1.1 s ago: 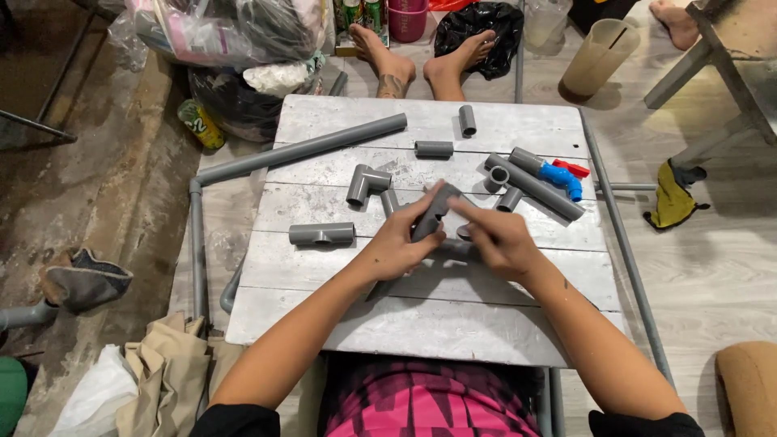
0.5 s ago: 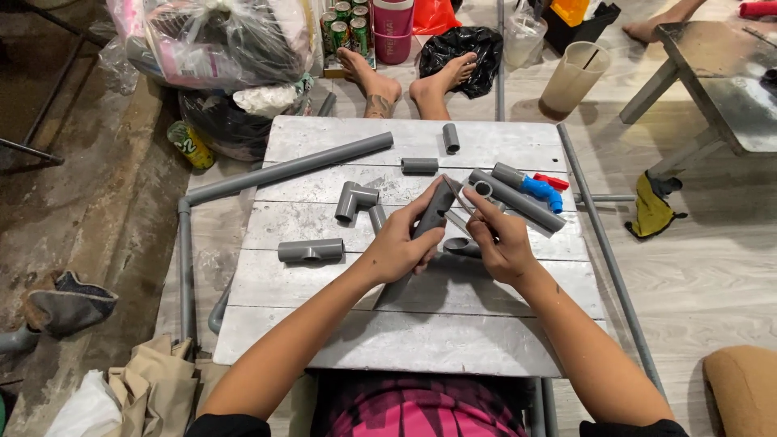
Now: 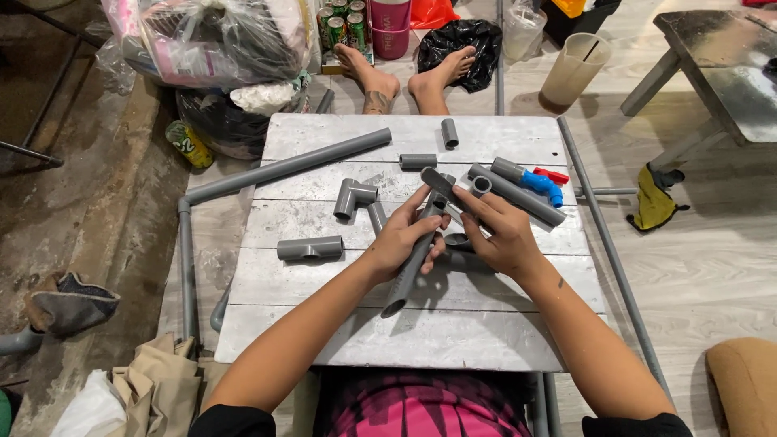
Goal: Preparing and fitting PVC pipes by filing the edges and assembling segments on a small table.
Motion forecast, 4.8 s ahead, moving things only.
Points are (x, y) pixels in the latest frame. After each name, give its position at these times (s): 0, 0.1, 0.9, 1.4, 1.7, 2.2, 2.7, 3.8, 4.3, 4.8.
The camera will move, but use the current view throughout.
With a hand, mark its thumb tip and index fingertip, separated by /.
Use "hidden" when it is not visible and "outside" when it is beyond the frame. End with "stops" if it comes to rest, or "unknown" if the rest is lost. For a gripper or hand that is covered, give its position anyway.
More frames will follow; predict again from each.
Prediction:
gray notched PVC pipe with slanted end: (415, 252) (411, 250) (411, 249) (400, 240) (398, 236) (403, 248) (399, 240) (405, 250) stops
long flat metal file: (459, 198) (460, 196) (447, 208) (441, 202) (443, 201) (449, 203) (439, 199) (441, 208) (438, 210) (484, 187)
left hand: (439, 219)/(440, 179) (435, 218)/(435, 178) (436, 224)/(442, 206) (431, 211)/(435, 196) (425, 206)/(428, 192) (435, 221)/(436, 192) (426, 212)/(434, 193) (438, 225)/(439, 213) (436, 228)/(440, 213) (431, 229)/(444, 200)
right hand: (462, 214)/(455, 187) (464, 210)/(457, 183) (454, 222)/(433, 207) (465, 223)/(434, 206) (465, 223)/(435, 205) (456, 220)/(448, 196) (451, 220)/(439, 196) (454, 220)/(425, 203) (456, 221)/(425, 204) (474, 199)/(467, 179)

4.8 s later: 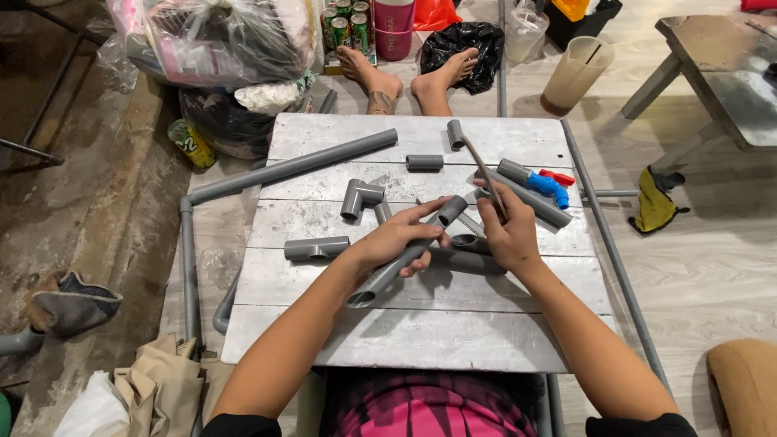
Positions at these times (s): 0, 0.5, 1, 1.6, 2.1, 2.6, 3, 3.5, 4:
gray notched PVC pipe with slanted end: (408, 252) (409, 241) (404, 188) (390, 194) (401, 225) (405, 234) (406, 235) (413, 251) (413, 250)
long flat metal file: (492, 188) (497, 203) (487, 205) (491, 191) (461, 210) (448, 210) stops
left hand: (439, 229)/(451, 201) (414, 204)/(457, 205) (427, 201)/(439, 188) (425, 193)/(425, 183) (441, 211)/(434, 201) (438, 211)/(429, 209) (434, 212)/(425, 214) (448, 234)/(440, 228) (448, 234)/(440, 224)
right hand: (482, 200)/(474, 180) (477, 216)/(467, 208) (473, 212)/(466, 217) (489, 206)/(477, 198) (464, 226)/(454, 189) (457, 229)/(441, 190) stops

